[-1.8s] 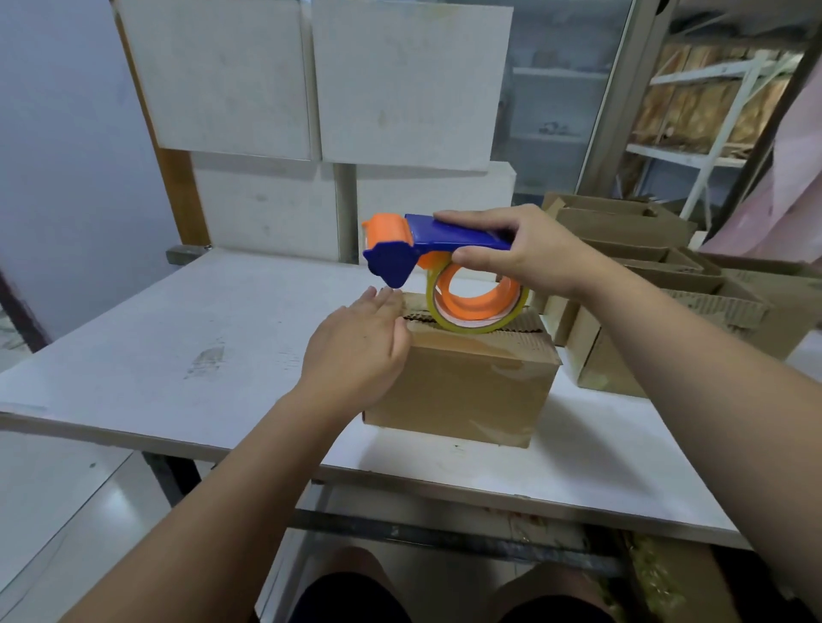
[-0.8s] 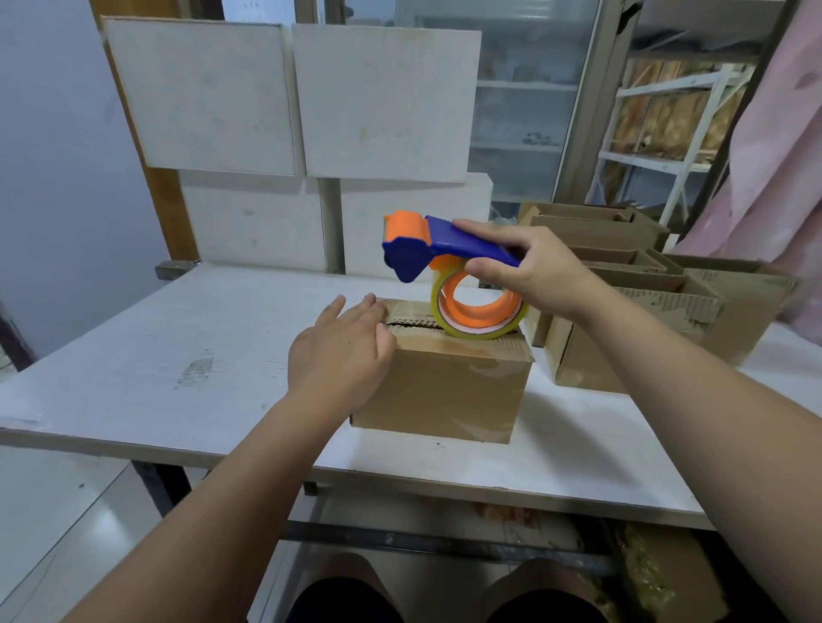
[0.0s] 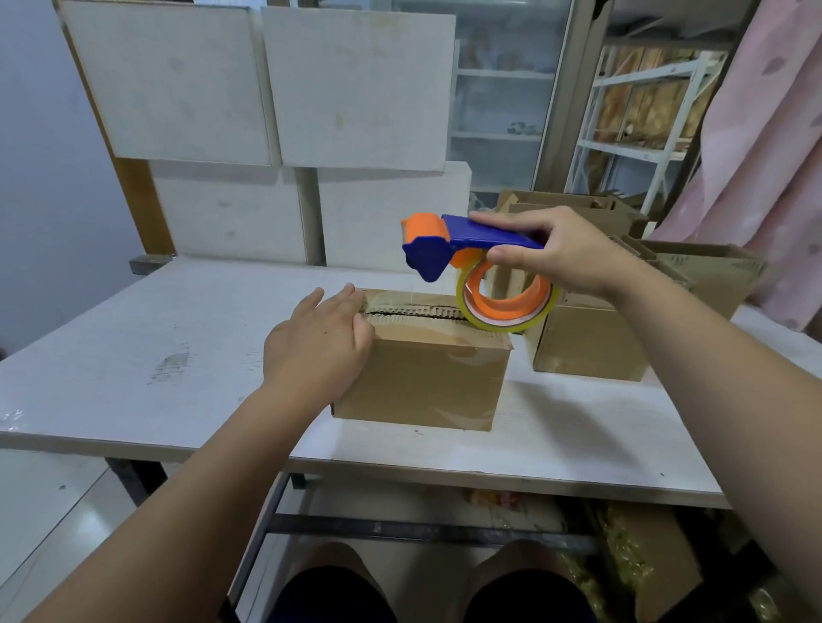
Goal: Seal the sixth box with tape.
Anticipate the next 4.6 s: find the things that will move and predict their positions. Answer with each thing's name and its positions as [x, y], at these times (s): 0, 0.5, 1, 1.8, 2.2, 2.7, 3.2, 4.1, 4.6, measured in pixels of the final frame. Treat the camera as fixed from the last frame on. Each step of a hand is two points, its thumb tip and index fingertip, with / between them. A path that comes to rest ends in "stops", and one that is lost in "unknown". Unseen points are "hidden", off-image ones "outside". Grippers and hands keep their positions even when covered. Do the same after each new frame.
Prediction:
small closed cardboard box: [419, 360] [418, 360] [420, 359] [420, 360] [418, 359] [377, 354] [332, 345] stops
blue and orange tape dispenser with roll: [484, 266] [513, 263] [528, 276] [539, 289] [536, 312] [494, 318] [444, 310] [480, 327] [501, 359]
left hand: [348, 310]/[361, 282] [348, 312]/[361, 280] [348, 311]/[361, 282] [348, 311]/[365, 283] [348, 311]/[364, 282] [463, 331]/[428, 286] [426, 338]/[406, 282] [424, 330]/[383, 269] [424, 330]/[396, 283]
right hand: [485, 246]/[468, 209] [522, 243]/[509, 207] [539, 258]/[524, 222] [549, 271]/[533, 233] [546, 299]/[539, 263] [500, 305]/[502, 268] [430, 302]/[438, 266] [468, 322]/[467, 267] [488, 350]/[480, 298]

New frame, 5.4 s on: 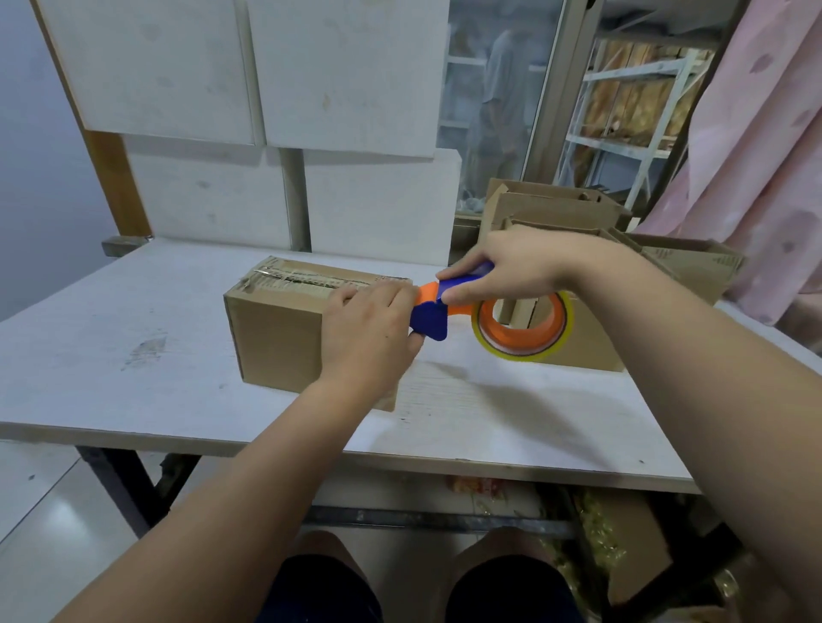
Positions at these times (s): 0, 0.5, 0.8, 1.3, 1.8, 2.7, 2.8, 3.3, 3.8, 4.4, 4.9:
small closed cardboard box: [319, 330] [315, 329] [319, 324] [320, 324] [321, 323] [354, 322] [355, 322] [354, 307] stops
blue and orange tape dispenser with roll: [493, 311] [493, 336] [500, 374] [490, 378] [502, 375] [489, 366] [491, 367] [499, 342] [497, 304] [509, 282] [512, 315]
left hand: [409, 331]/[404, 305] [430, 348]/[409, 320] [423, 353]/[406, 329] [412, 325]/[414, 273] [393, 315]/[412, 273] [383, 315]/[409, 274] [399, 312]/[411, 280] [362, 299]/[379, 282] [485, 280]/[473, 287] [431, 274]/[448, 281] [447, 250]/[466, 260]
right hand: [435, 291]/[429, 274] [433, 313]/[479, 328] [462, 327]/[483, 376] [473, 335]/[457, 373] [486, 338]/[469, 393] [487, 328]/[473, 366] [490, 327]/[470, 364] [511, 291]/[476, 320] [506, 273]/[507, 239] [507, 294]/[528, 225] [502, 333]/[531, 267]

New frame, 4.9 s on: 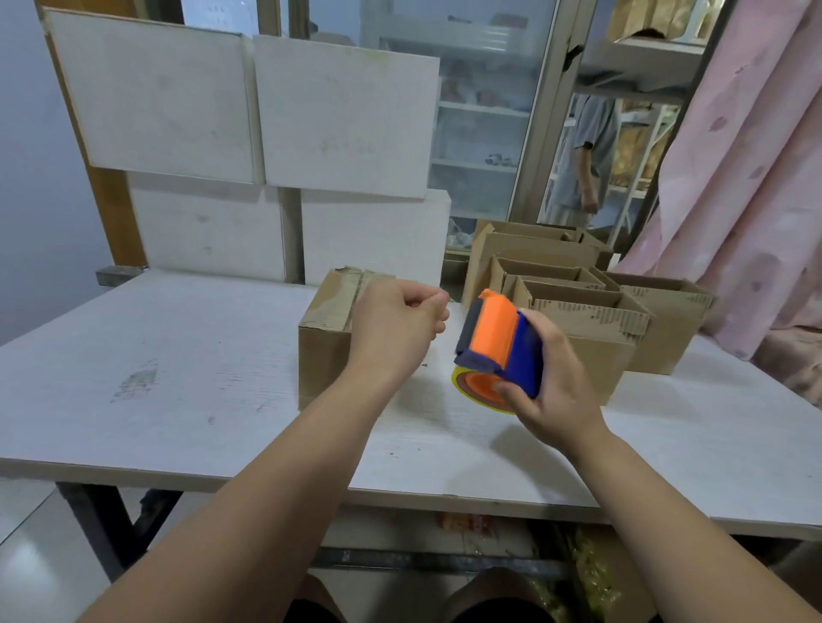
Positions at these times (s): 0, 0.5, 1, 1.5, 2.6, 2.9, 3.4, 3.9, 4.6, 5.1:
blue and orange tape dispenser with roll: [497, 352] [488, 342] [473, 339] [425, 304] [420, 326] [418, 333] [418, 333] [419, 336] [427, 328] [455, 355]
left hand: [436, 290]/[453, 299] [382, 259]/[397, 265] [344, 276]/[356, 285] [277, 284]/[292, 297] [277, 305]/[290, 327] [286, 314]/[294, 335] [267, 322]/[279, 299] [367, 342]/[319, 281] [353, 341]/[353, 335] [354, 332]/[356, 326]
right hand: [487, 369]/[514, 306] [480, 364]/[504, 292] [465, 359]/[469, 278] [407, 307]/[390, 242] [406, 324]/[390, 272] [403, 325]/[385, 281] [397, 325]/[379, 282] [396, 321]/[385, 281] [414, 327]/[406, 271] [441, 354]/[437, 299]

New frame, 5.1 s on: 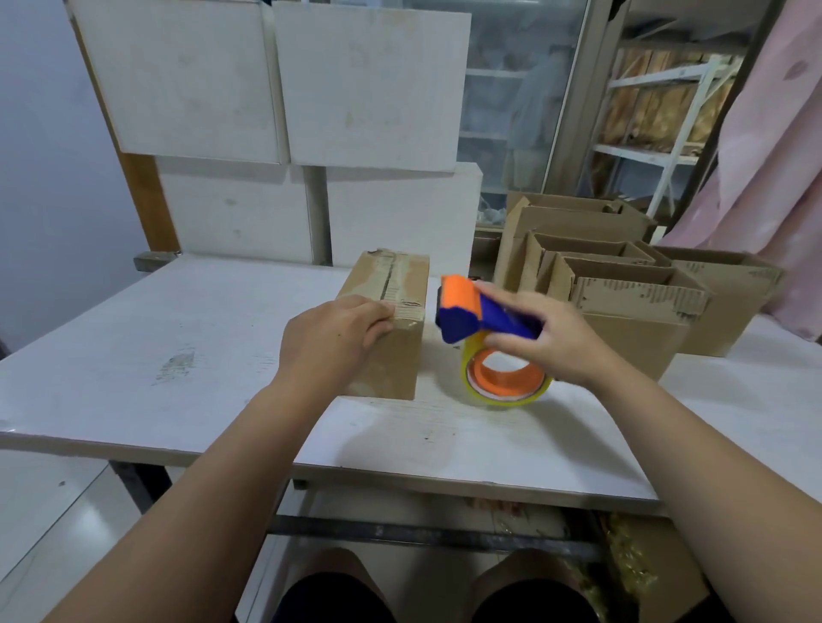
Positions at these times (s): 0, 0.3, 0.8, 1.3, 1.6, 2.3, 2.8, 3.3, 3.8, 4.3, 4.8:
blue and orange tape dispenser with roll: [493, 338] [521, 317] [519, 354] [509, 343] [506, 335] [521, 400] [522, 388] [497, 367] [473, 361] [466, 374] [466, 374]
left hand: [386, 315]/[387, 309] [384, 318]/[386, 314] [382, 313]/[386, 305] [423, 368]/[437, 303] [426, 357]/[429, 320] [452, 345]/[440, 338] [441, 314]/[449, 288] [415, 334]/[417, 326] [421, 331]/[452, 301] [404, 317]/[442, 268] [405, 315]/[442, 266]
right hand: [478, 337]/[474, 279] [520, 301]/[522, 244] [494, 355]/[473, 299] [464, 331]/[443, 306] [452, 321]/[436, 316] [509, 364]/[487, 389] [499, 361]/[466, 398] [497, 325]/[489, 356] [475, 324]/[483, 346] [451, 328]/[431, 306] [446, 327]/[437, 284]

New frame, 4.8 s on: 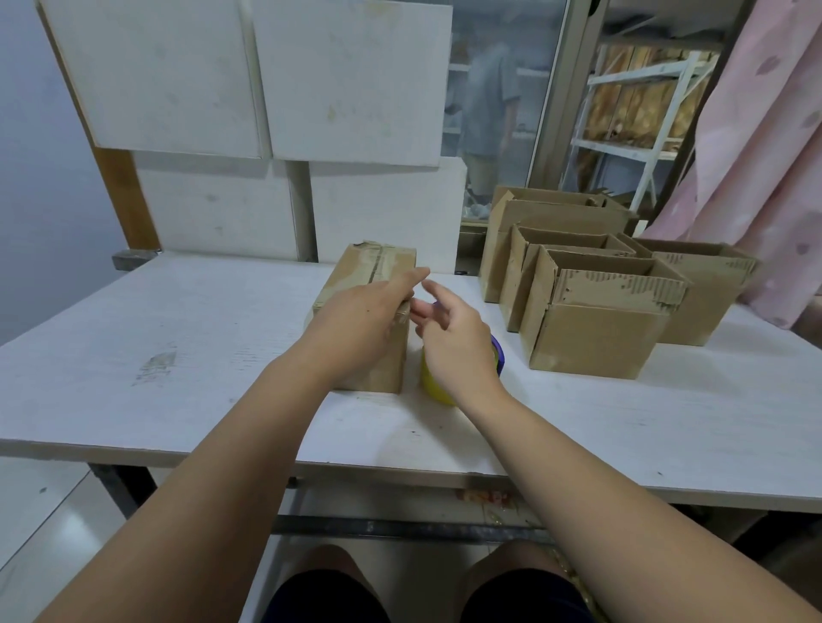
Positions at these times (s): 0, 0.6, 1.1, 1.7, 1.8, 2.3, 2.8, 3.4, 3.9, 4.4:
left hand: [390, 309]/[427, 260] [386, 321]/[403, 274] [304, 312]/[316, 289] [309, 318]/[324, 296] [314, 318]/[323, 297] [325, 320]/[320, 304] [328, 303]/[345, 288] [355, 316]/[371, 290] [355, 314]/[369, 293] [356, 315]/[367, 295]
right hand: [430, 320]/[421, 278] [422, 311]/[387, 301] [415, 316]/[387, 303] [397, 324]/[384, 304] [395, 325]/[386, 306] [384, 324]/[391, 314] [367, 317]/[370, 304] [372, 320]/[369, 294] stops

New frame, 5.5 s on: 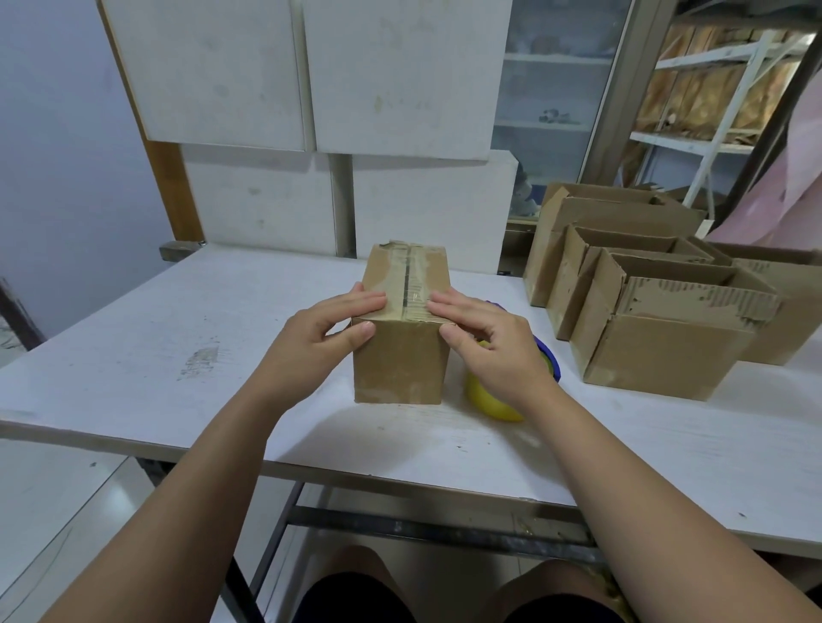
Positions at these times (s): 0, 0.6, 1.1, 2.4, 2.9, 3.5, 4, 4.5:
small closed cardboard box: [402, 322] [388, 326] [354, 336] [396, 323] stops
left hand: [369, 325]/[388, 301] [383, 323]/[381, 280] [300, 289]/[304, 277] [386, 335]/[400, 300] [386, 327]/[392, 302] [371, 327]/[385, 317] [379, 327]/[390, 308] [399, 320]/[400, 306]
right hand: [442, 325]/[425, 302] [433, 332]/[419, 300] [385, 336]/[406, 304] [420, 318]/[404, 289] [409, 327]/[405, 297] [424, 304]/[409, 300] [408, 322]/[410, 302] [414, 326]/[414, 302]

